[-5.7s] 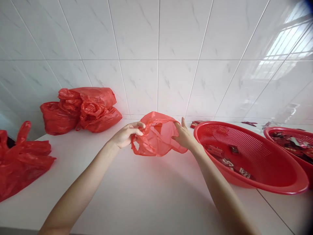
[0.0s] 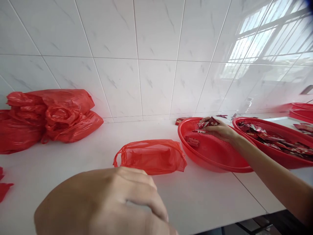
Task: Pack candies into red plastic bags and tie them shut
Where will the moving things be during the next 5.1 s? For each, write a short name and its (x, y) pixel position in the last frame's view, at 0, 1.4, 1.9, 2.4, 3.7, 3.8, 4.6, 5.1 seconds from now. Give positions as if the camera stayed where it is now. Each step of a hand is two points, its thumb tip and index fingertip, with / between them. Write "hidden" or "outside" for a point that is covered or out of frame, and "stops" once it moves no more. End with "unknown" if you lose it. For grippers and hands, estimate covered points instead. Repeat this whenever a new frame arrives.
handful of wrapped candies: (207, 124) (152, 155) (153, 149) (151, 149) (150, 142) (150, 141) (145, 143) (145, 145)
left hand: outside (145, 154)/(147, 151) (147, 153)/(146, 156) (140, 145)/(145, 142) (145, 135)/(149, 135) (145, 136)/(149, 136) (142, 134)/(142, 140) (144, 137)/(148, 140)
right hand: (204, 128)/(203, 123) (160, 146)/(147, 140) (161, 147)/(156, 147) (160, 146)/(155, 147) (155, 137)/(155, 133) (151, 138)/(153, 134) (150, 135)/(151, 131) (149, 140)/(148, 136)

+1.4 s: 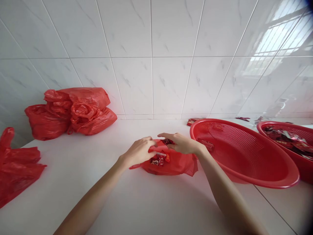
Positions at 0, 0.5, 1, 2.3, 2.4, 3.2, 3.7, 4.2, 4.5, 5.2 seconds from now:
handful of wrapped candies: (162, 154) (164, 149) (162, 148) (162, 141) (161, 141) (158, 142) (158, 144) (161, 145) (162, 150) (162, 146)
left hand: (155, 153)/(157, 150) (157, 152)/(156, 154) (151, 143)/(155, 140) (156, 134)/(160, 134) (156, 134)/(161, 135) (153, 132)/(153, 138) (156, 135)/(159, 139) (155, 140)/(158, 138) (147, 156)/(147, 157) (160, 139)/(161, 134)
right hand: (170, 146)/(158, 138) (172, 147)/(167, 146) (170, 146)/(165, 146) (166, 136)/(167, 132) (163, 137)/(165, 133) (161, 134)/(163, 130) (161, 139)/(159, 135) (164, 142)/(165, 141) (170, 143)/(169, 141) (163, 140)/(162, 138)

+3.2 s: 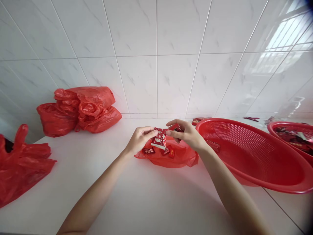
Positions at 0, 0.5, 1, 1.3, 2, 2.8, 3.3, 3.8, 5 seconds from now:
handful of wrapped candies: (163, 140) (163, 142) (166, 144) (167, 149) (168, 145) (169, 146) (168, 148) (168, 147) (167, 152)
left hand: (158, 131)/(158, 137) (161, 134)/(164, 137) (160, 139)/(163, 137) (151, 154)/(151, 155) (165, 138)/(166, 133) (168, 142)/(170, 134) (161, 144)/(164, 139) (167, 141)/(170, 144) unknown
right hand: (167, 133)/(168, 128) (166, 137)/(165, 134) (169, 141)/(170, 140) (175, 142)/(174, 141) (169, 138)/(168, 137) (171, 135)/(171, 136) (171, 138)/(170, 141) (169, 148)/(167, 139) (174, 143)/(169, 137)

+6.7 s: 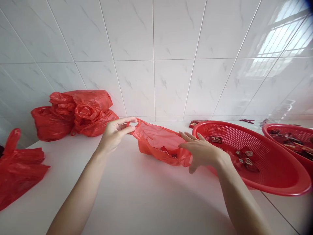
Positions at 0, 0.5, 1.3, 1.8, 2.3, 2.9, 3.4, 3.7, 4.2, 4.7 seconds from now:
thin red plastic bag: (161, 144) (151, 143) (170, 154) (167, 138) (161, 128) (163, 130) (162, 137) (158, 144) (163, 142) (170, 144)
left hand: (136, 127)/(137, 119) (124, 118)/(123, 111) (172, 130)/(172, 120) (174, 123)/(174, 125) (163, 117)/(165, 114) (155, 120)/(160, 114) (164, 128)/(172, 121) (169, 126)/(173, 116) (164, 126)/(166, 124) (171, 135)/(172, 124)
right hand: (193, 170)/(181, 151) (184, 127)/(179, 130) (185, 126)/(183, 112) (175, 127)/(177, 111) (169, 126)/(165, 132) (176, 119)/(174, 128) (166, 134)/(167, 140) (163, 137)/(168, 143) (169, 125)/(167, 133) (173, 124)/(171, 131)

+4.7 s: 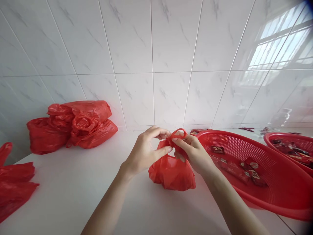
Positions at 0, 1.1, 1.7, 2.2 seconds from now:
thin red plastic bag: (172, 168) (169, 165) (162, 160) (160, 157)
left hand: (171, 149)/(172, 138) (163, 135)/(166, 132) (150, 131)/(147, 128) (144, 131)/(141, 129)
right hand: (173, 137)/(171, 145) (178, 135)/(177, 141) (186, 167)/(193, 173) (187, 157)/(191, 162)

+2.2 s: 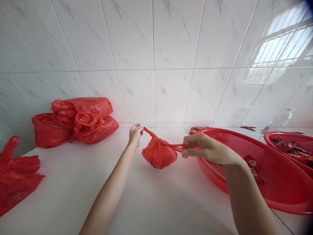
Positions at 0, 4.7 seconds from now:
thin red plastic bag: (159, 152) (83, 123)
left hand: (145, 127)/(141, 125) (94, 115)/(71, 103)
right hand: (185, 152)/(189, 157) (173, 150)/(170, 149)

